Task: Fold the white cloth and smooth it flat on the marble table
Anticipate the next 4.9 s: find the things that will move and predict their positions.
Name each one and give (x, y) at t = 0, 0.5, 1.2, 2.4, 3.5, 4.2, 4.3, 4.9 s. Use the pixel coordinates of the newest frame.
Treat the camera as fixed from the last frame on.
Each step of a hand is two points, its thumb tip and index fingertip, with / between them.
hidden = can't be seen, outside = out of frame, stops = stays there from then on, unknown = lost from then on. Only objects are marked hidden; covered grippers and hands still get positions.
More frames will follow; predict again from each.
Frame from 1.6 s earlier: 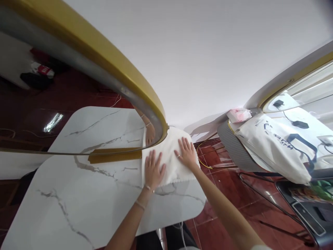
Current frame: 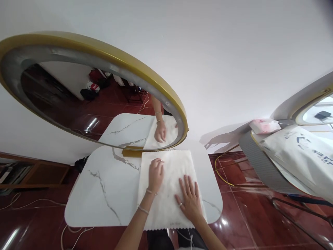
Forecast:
white cloth: (170, 190) (152, 192) (143, 189) (114, 192) (116, 172) (116, 169) (116, 168) (101, 193)
left hand: (161, 165)/(162, 162) (156, 166)/(152, 155) (170, 167)/(170, 156) (123, 167)/(123, 158) (116, 152)/(117, 146) (115, 158)/(112, 149) (114, 156)/(113, 148) (95, 198)/(93, 185)
right hand: (177, 194)/(180, 179) (159, 200)/(158, 184) (155, 198)/(155, 185) (125, 184)/(127, 172) (121, 151)/(126, 145) (123, 151)/(124, 145) (123, 150)/(124, 144) (106, 187)/(104, 175)

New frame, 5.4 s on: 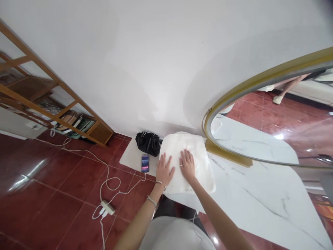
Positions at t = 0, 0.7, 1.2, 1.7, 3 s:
white cloth: (185, 163) (211, 189) (230, 196) (189, 177) outside
left hand: (172, 167)/(171, 156) (196, 190)/(197, 176) (212, 192)/(216, 180) (177, 177)/(178, 166) unknown
right hand: (181, 160)/(181, 152) (205, 199)/(207, 187) (220, 200)/(225, 189) (186, 183)/(186, 171) outside/(295, 143)

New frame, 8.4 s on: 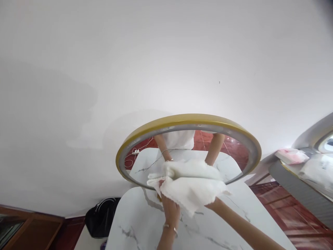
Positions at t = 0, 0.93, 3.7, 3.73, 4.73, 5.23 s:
white cloth: hidden (251, 159) outside outside outside outside

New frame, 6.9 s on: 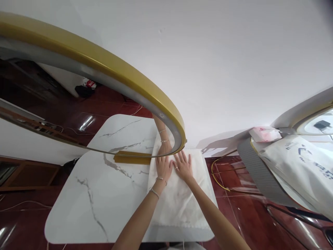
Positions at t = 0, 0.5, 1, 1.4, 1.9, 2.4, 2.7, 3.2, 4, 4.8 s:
white cloth: (180, 189) (181, 189) (183, 169) (183, 188) (185, 167) (178, 195) (179, 195) (168, 196) (124, 197) (96, 196)
left hand: (171, 159)/(168, 152) (175, 174)/(175, 162) (179, 157)/(178, 148) (176, 202)/(172, 185) (178, 174)/(174, 161) (169, 212)/(166, 194) (172, 188)/(173, 176) (186, 174)/(187, 162) (150, 174)/(155, 163) (129, 174)/(131, 161)
right hand: (175, 161)/(174, 153) (180, 169)/(178, 159) (187, 155)/(188, 146) (193, 195)/(196, 180) (191, 168)/(194, 156) (184, 216)/(187, 198) (182, 214)/(185, 196) (180, 203)/(184, 188) (135, 205)/(142, 188) (103, 206)/(115, 188)

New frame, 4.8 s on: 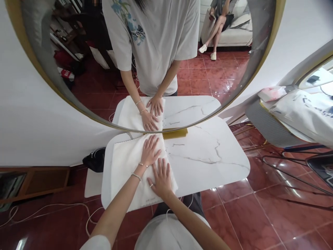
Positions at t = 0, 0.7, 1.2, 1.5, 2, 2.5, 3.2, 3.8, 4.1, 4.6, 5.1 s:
white cloth: (138, 172) (137, 175) (134, 174) (135, 160) (140, 173) (135, 158) (162, 187) (155, 182) (150, 184) (182, 174) (176, 178)
left hand: (160, 150)/(159, 138) (159, 154)/(159, 142) (136, 156)/(132, 147) (140, 144)/(137, 134) (134, 155)/(131, 147) (129, 144)/(127, 136) (158, 177)/(152, 165) (141, 166)/(138, 157) (130, 177)/(131, 173) (169, 178)/(175, 166) (168, 175)/(198, 159)
right hand: (147, 179)/(153, 162) (149, 181)/(152, 167) (143, 157)/(144, 145) (139, 144)/(143, 135) (144, 155)/(142, 145) (138, 146)/(139, 136) (165, 182)/(164, 170) (155, 167)/(154, 157) (162, 165)/(156, 161) (192, 170)/(189, 163) (193, 173)/(191, 155)

